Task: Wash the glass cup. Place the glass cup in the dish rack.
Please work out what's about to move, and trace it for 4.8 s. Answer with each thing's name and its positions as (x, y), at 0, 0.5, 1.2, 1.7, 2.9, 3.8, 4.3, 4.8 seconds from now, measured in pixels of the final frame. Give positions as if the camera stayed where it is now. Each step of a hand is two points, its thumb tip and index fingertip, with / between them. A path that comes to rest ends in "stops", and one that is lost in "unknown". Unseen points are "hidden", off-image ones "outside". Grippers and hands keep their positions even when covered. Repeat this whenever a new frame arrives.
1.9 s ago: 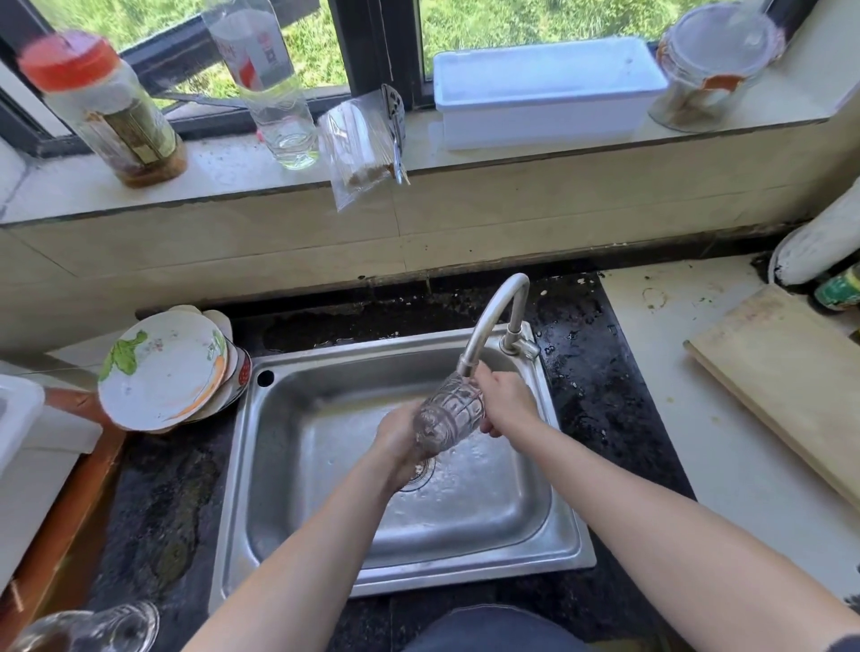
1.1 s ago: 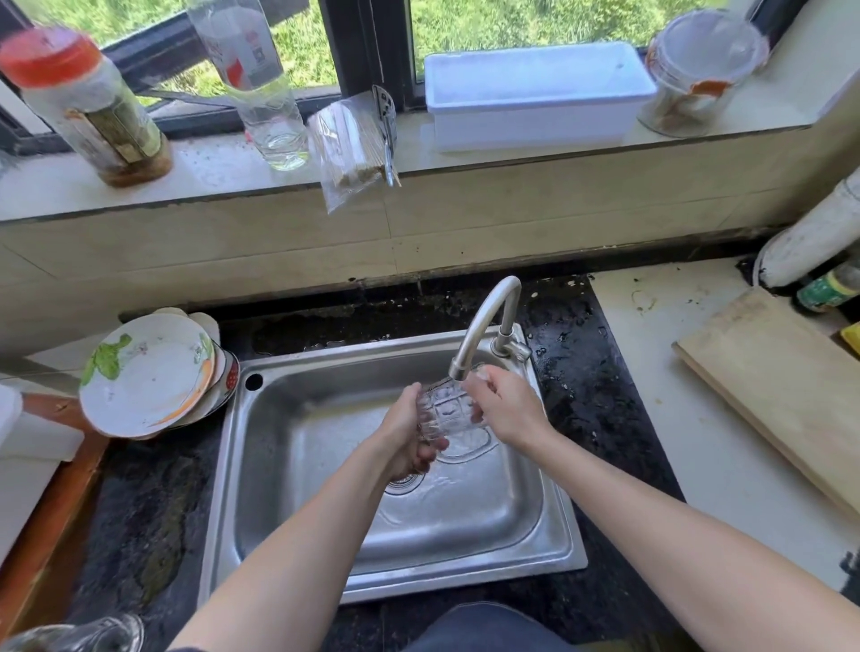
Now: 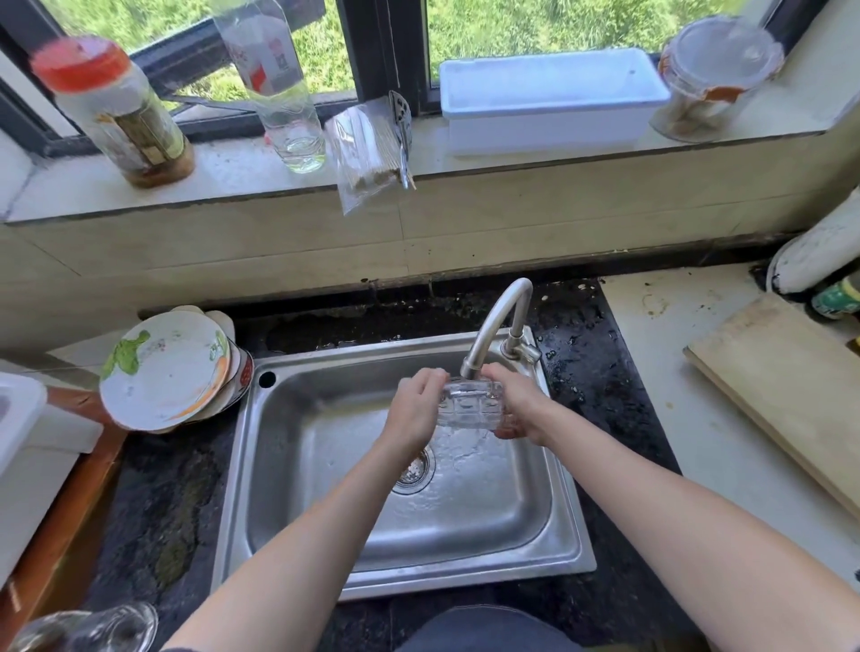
patterned glass mug: (470, 405) (465, 416) (468, 411) (467, 409) (496, 458) outside hidden hidden
left hand: (445, 373)/(453, 388) (446, 397)/(440, 411) (441, 404)/(438, 417) (417, 397)/(424, 415) (406, 451)/(412, 458) outside unknown
right hand: (478, 368)/(472, 392) (471, 367)/(471, 379) (472, 439)/(471, 380) (462, 399)/(463, 391) (479, 461)/(506, 423) outside unknown

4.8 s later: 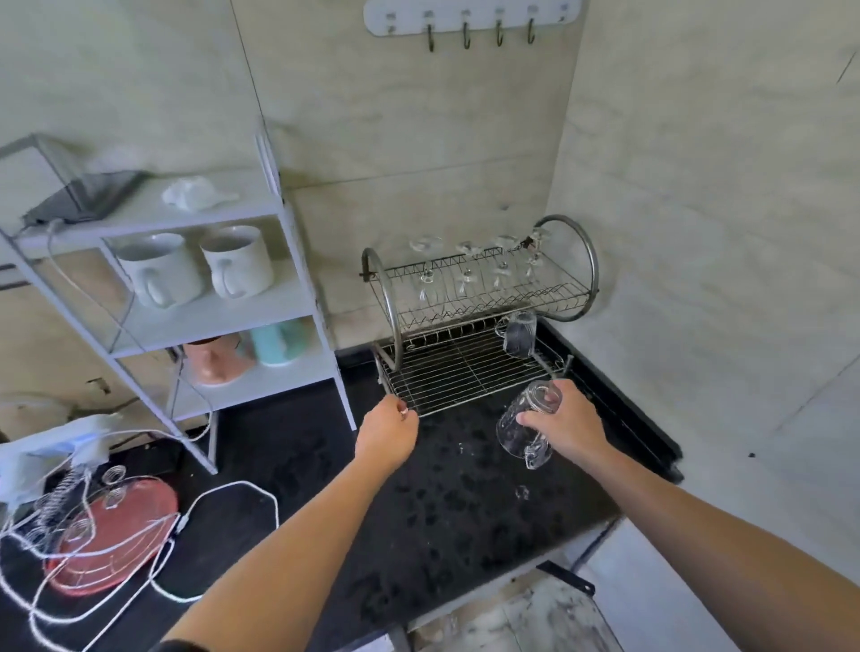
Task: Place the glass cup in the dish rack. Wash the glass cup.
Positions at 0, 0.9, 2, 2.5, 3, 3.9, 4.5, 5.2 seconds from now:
patterned glass mug: (527, 422) (487, 344) hidden hidden hidden hidden hidden hidden
left hand: (410, 410)/(410, 414) (445, 335)/(436, 324) outside unknown
right hand: (516, 418)/(541, 394) (475, 346)/(486, 322) outside unknown

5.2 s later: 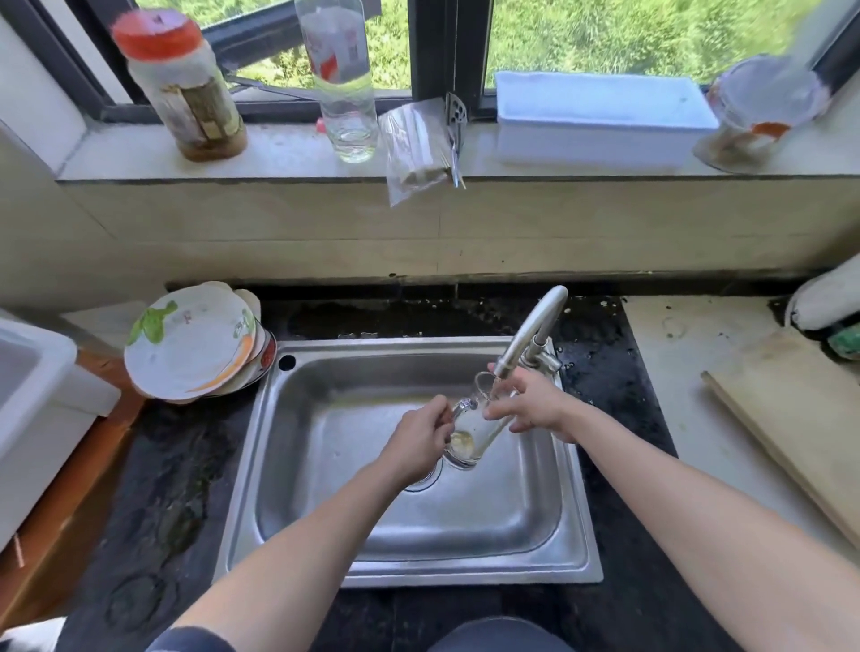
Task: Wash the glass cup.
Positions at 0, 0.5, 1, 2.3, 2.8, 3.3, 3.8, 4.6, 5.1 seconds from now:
tall smooth glass mug: (477, 426) (473, 415) (465, 423) (471, 418) (447, 423) (456, 430) (470, 399) (461, 407) (464, 409)
left hand: (442, 428)/(440, 428) (441, 401)/(453, 409) (435, 408)/(458, 425) (449, 415)/(464, 432) (432, 421)/(446, 462) (454, 406)/(454, 415) (459, 411)/(454, 414) (450, 375)/(456, 384) (459, 380)/(469, 397)
right hand: (479, 417)/(480, 376) (479, 384)/(497, 386) (472, 425)/(473, 373) (493, 373)/(484, 386) (470, 400)/(469, 412) (471, 397)/(481, 417) (484, 417)/(487, 407) (501, 435)/(461, 412) (492, 420)/(476, 405)

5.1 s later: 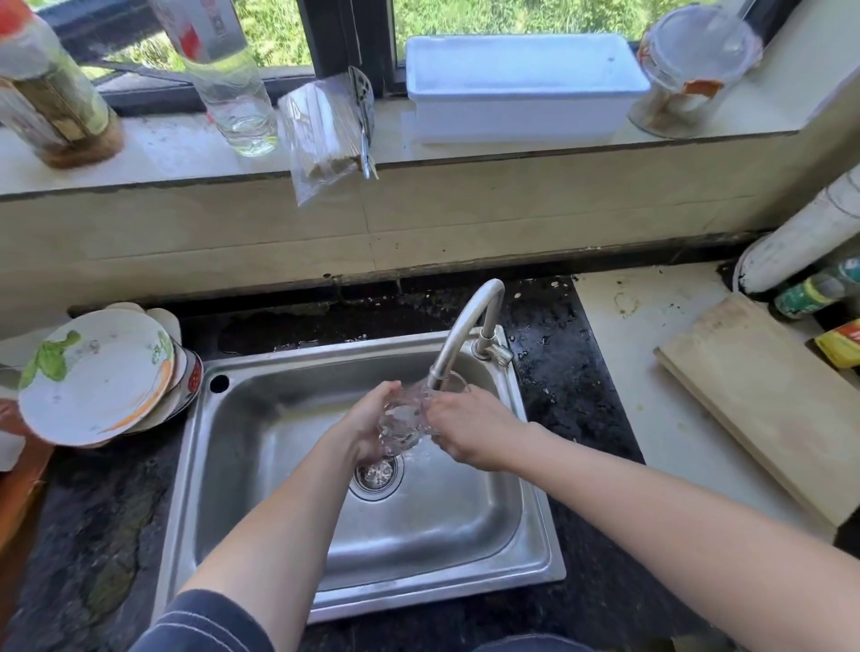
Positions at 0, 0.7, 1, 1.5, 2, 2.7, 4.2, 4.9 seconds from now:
tall smooth glass mug: (414, 414) (400, 404) (403, 415) (396, 416) (401, 411) (397, 417) (414, 426) (441, 405)
left hand: (403, 386)/(416, 403) (382, 383)/(412, 393) (385, 390)/(406, 405) (385, 394)/(404, 411) (385, 394)/(404, 410) (383, 405)/(403, 422) (380, 397)/(386, 412) (434, 381)/(434, 379)
right hand: (436, 429)/(420, 414) (410, 423)/(404, 419) (421, 438)/(403, 420) (429, 438)/(415, 434) (421, 429)/(402, 410) (422, 437)/(422, 422) (419, 376)/(423, 387) (479, 362)/(467, 376)

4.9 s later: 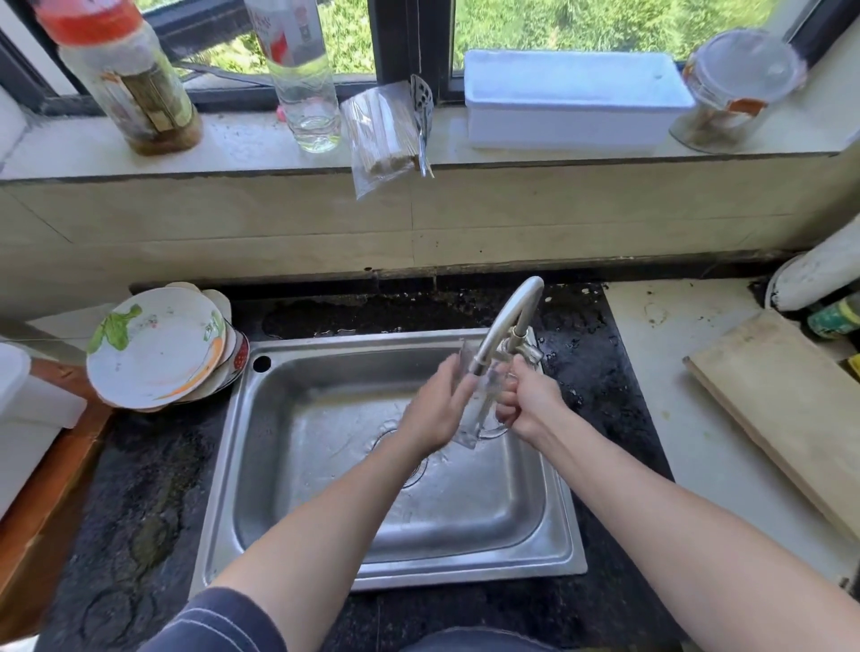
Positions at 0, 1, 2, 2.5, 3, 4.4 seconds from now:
tall smooth glass mug: (476, 394) (483, 406) (453, 401) (458, 405) (450, 405) (455, 397)
left hand: (472, 369)/(470, 369) (448, 377)/(452, 391) (431, 379)/(438, 393) (413, 381)/(423, 401) (441, 426)/(436, 422) (433, 424)/(437, 417)
right hand: (514, 357)/(502, 368) (487, 360)/(496, 375) (483, 369)/(479, 383) (481, 371)/(472, 377) (457, 370)/(454, 384) (476, 364)/(469, 369)

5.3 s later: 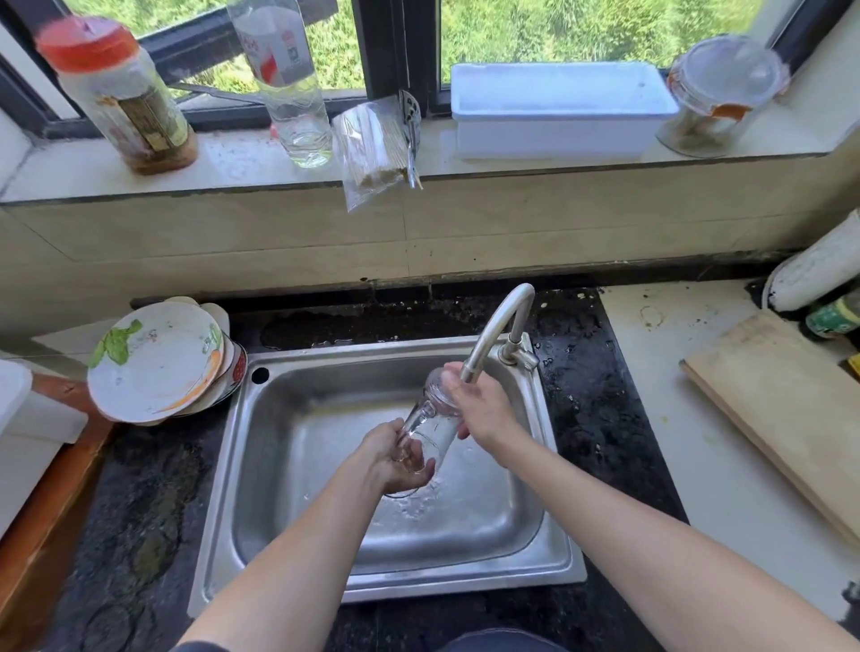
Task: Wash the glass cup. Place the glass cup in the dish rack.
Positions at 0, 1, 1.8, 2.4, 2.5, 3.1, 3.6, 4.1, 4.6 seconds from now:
tall smooth glass mug: (427, 430) (448, 417) (443, 418) (431, 474) (416, 485) outside hidden hidden hidden
left hand: (410, 424)/(411, 435) (449, 386)/(446, 405) (409, 387)/(422, 404) (396, 471)/(409, 478) (388, 486)/(397, 488) (502, 615)/(498, 645) outside unknown
right hand: (444, 374)/(440, 377) (540, 369)/(543, 362) (531, 365)/(536, 356) (439, 456)/(474, 437) (425, 470)/(470, 445) outside unknown

